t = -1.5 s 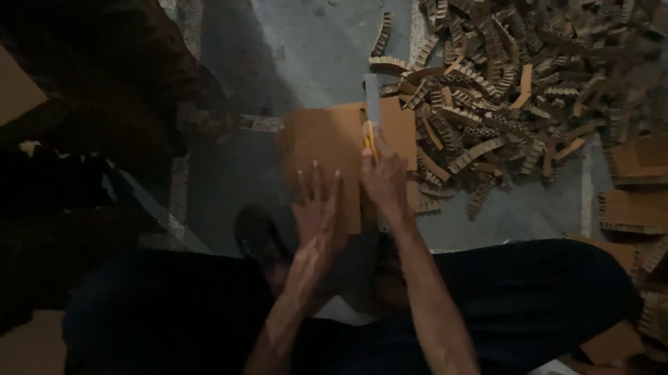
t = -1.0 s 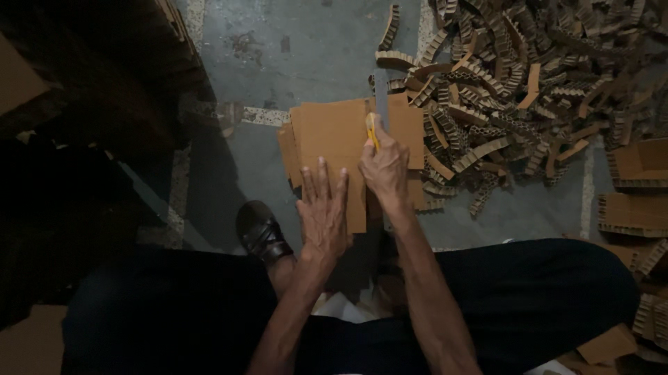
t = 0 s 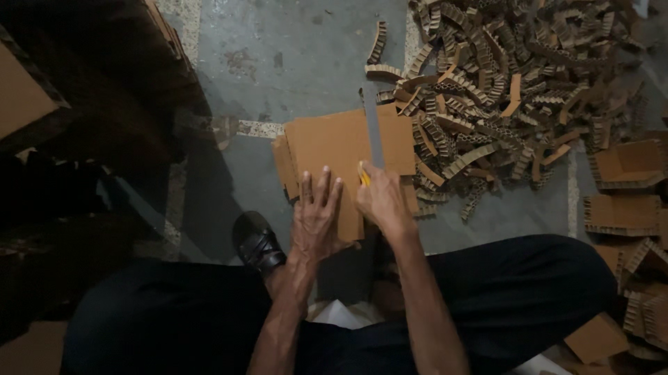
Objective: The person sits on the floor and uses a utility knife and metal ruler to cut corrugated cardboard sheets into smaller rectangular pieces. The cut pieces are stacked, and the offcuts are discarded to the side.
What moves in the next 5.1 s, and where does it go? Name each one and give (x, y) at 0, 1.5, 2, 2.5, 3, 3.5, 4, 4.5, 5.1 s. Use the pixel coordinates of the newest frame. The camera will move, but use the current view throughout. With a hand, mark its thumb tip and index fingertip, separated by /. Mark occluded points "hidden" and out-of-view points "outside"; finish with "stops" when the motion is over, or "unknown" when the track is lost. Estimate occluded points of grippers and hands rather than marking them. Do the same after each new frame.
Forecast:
yellow utility knife: (364, 178) (380, 199) (380, 196) (378, 196) (378, 196) (381, 195) (375, 154) (375, 149) (385, 202)
metal ruler: (377, 154) (372, 175) (371, 173) (369, 169) (369, 169) (368, 169) (367, 165) (364, 157) (371, 165)
left hand: (351, 247)/(339, 181) (363, 183)/(343, 124) (361, 182)/(343, 124) (362, 182)/(354, 130) (361, 183)/(355, 133) (356, 183)/(352, 131) (348, 167)/(353, 132) (353, 171)/(355, 131) (357, 185)/(355, 131)
right hand: (367, 188)/(367, 167) (370, 196)/(379, 193) (370, 196)/(378, 191) (368, 197)/(374, 192) (368, 196)/(375, 192) (370, 192)/(381, 182) (372, 155)/(380, 134) (374, 153)/(371, 129) (380, 206)/(387, 187)

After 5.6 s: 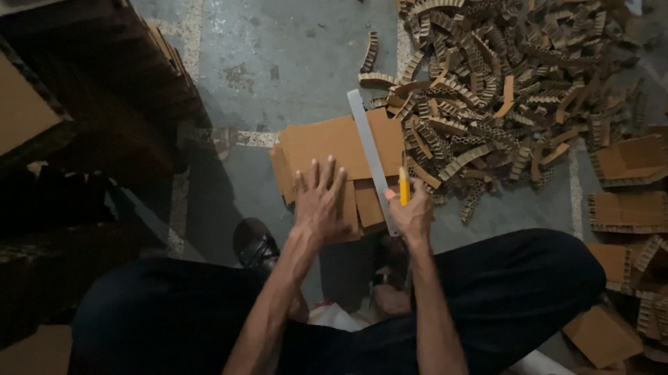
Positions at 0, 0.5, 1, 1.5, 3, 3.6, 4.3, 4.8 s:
yellow utility knife: (404, 189) (394, 174) (371, 152) (364, 136) (377, 177) (360, 145) (362, 165) (400, 194)
metal ruler: (374, 162) (368, 136) (368, 136) (368, 136) (368, 136) (368, 136) (368, 136) (385, 160)
left hand: (351, 233)/(342, 168) (342, 247)/(338, 176) (342, 248)/(340, 175) (349, 245)/(340, 172) (342, 224)/(339, 169) (349, 238)/(340, 172) (350, 244)/(341, 175) (362, 246)/(328, 178)
right hand: (390, 192)/(406, 183) (386, 176)/(403, 155) (366, 147)/(371, 128) (365, 137)/(366, 124) (373, 179)/(369, 166) (354, 144)/(359, 125) (359, 159)/(360, 154) (381, 194)/(402, 178)

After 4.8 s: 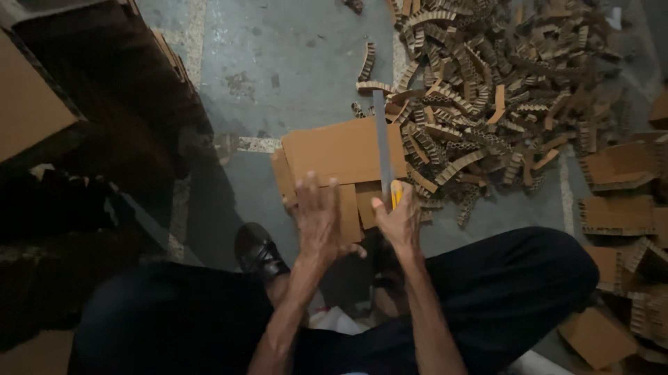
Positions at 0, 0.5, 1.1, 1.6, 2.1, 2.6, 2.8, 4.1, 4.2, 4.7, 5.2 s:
yellow utility knife: (398, 197) (406, 208) (405, 219) (402, 238) stops
metal ruler: (385, 159) (360, 144) stops
L-shaped honeycomb cardboard piece: (342, 170) (285, 150) (330, 151) (326, 215) (329, 223) (331, 217) (334, 227) (330, 213) (336, 206) (322, 223) (340, 229)
long honeycomb cardboard strip: hidden hidden hidden hidden hidden hidden hidden (343, 174) (328, 174) (321, 183) (470, 145)
left hand: (361, 248)/(327, 180) (271, 208)/(273, 203) (323, 213)/(298, 193) (284, 200)/(272, 176) (308, 235)/(281, 205) (296, 252)/(282, 211) (301, 265)/(233, 210) (334, 263)/(333, 228) (322, 259)/(324, 226) (312, 274)/(319, 243) (316, 267)/(314, 242)
right hand: (379, 197)/(400, 181) (390, 206)/(401, 188) (383, 202)/(381, 184) (403, 191)/(383, 177) (355, 206)/(375, 173) (372, 187)/(384, 170) (368, 194)/(377, 175) (393, 180)/(334, 153) (442, 224)/(379, 149) (335, 234)/(364, 212) (501, 156)/(453, 176)

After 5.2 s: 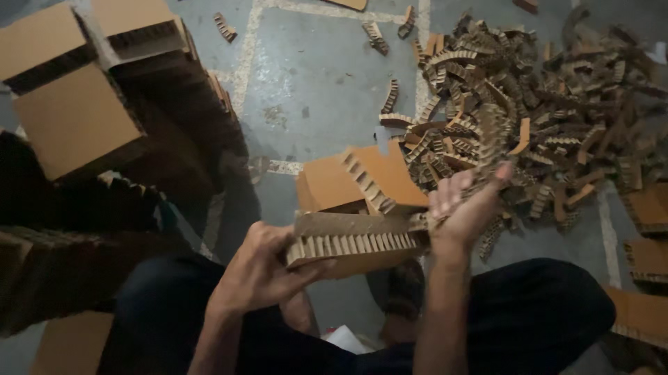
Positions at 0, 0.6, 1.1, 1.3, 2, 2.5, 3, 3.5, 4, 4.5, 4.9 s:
L-shaped honeycomb cardboard piece: (355, 235) (339, 233) (341, 258) (342, 269) (343, 260) (359, 227) (366, 225) (353, 224) (349, 247) (344, 221) (338, 201)
long honeycomb cardboard strip: (480, 167) (526, 169) hidden hidden hidden hidden hidden hidden hidden hidden hidden
left hand: (330, 262)/(330, 241) (304, 262)/(301, 244) (277, 260)/(280, 234) (278, 259)/(285, 234) (325, 251)/(323, 220) (353, 223)/(317, 164) (351, 261)/(350, 239) (363, 240)/(333, 242) (365, 276)/(349, 256) (334, 259)/(313, 193) (289, 253)/(288, 181)
right hand: (511, 177)/(464, 195) (613, 172)/(565, 158) (511, 283)/(406, 228) (522, 285)/(412, 255) (479, 233)/(543, 168) (394, 214)/(412, 162) (394, 199)/(398, 172) (366, 234)/(371, 212) (351, 235)/(363, 215) (517, 171)/(522, 167) (357, 228)/(350, 209)

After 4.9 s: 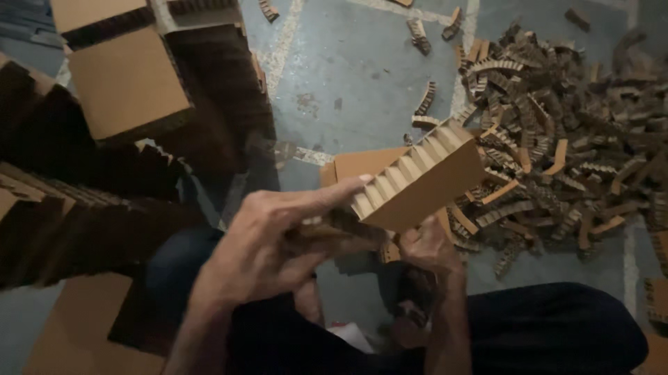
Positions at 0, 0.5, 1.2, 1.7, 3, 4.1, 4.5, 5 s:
yellow utility knife: (461, 211) (461, 211) (461, 211) (460, 184) (421, 187) (389, 194) (395, 195) (406, 177)
L-shaped honeycomb cardboard piece: (391, 198) (144, 80) (147, 71) stops
left hand: (350, 242)/(366, 170) (62, 95)/outside (353, 180)/(308, 139) (354, 196)/(323, 178) (359, 207)/(365, 157) (368, 208)/(357, 148) stops
right hand: (390, 228)/(384, 208) (193, 100)/(211, 79) (399, 188)/(408, 176) (453, 197)/(462, 196) (431, 197)/(420, 186) (393, 196)/(391, 193) (394, 191)/(391, 189) (475, 173)/(480, 152)

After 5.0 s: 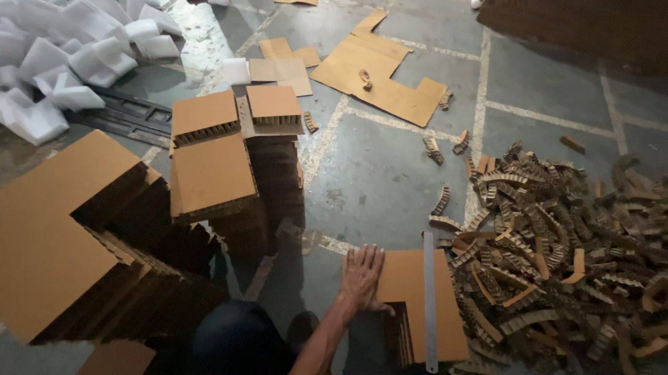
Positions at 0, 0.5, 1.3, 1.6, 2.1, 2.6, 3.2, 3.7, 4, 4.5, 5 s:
yellow utility knife: (440, 302) (473, 289) (420, 289) (419, 289) (414, 281) (415, 279) (443, 357) outside outside stops
metal ruler: (430, 302) (430, 302) (430, 302) (430, 302) (430, 302) (430, 302) (430, 302) (434, 298) (419, 296) stops
left hand: (391, 317)/(379, 251) (389, 316)/(378, 252) (393, 318)/(387, 260) (391, 319)/(387, 259) (393, 322)/(385, 259) (394, 314)/(387, 260) (388, 318)/(386, 260) (406, 333)/(400, 268) (406, 330)/(404, 271) (409, 331)/(404, 271) (408, 335)/(404, 271)
right hand: (498, 294)/(501, 272) (467, 287)/(475, 254) (417, 293)/(424, 270) (418, 296)/(421, 274) (417, 291)/(417, 270) (417, 287)/(413, 280) (440, 366)/(447, 357) (432, 373)/(442, 366) (427, 373)/(432, 356) stops

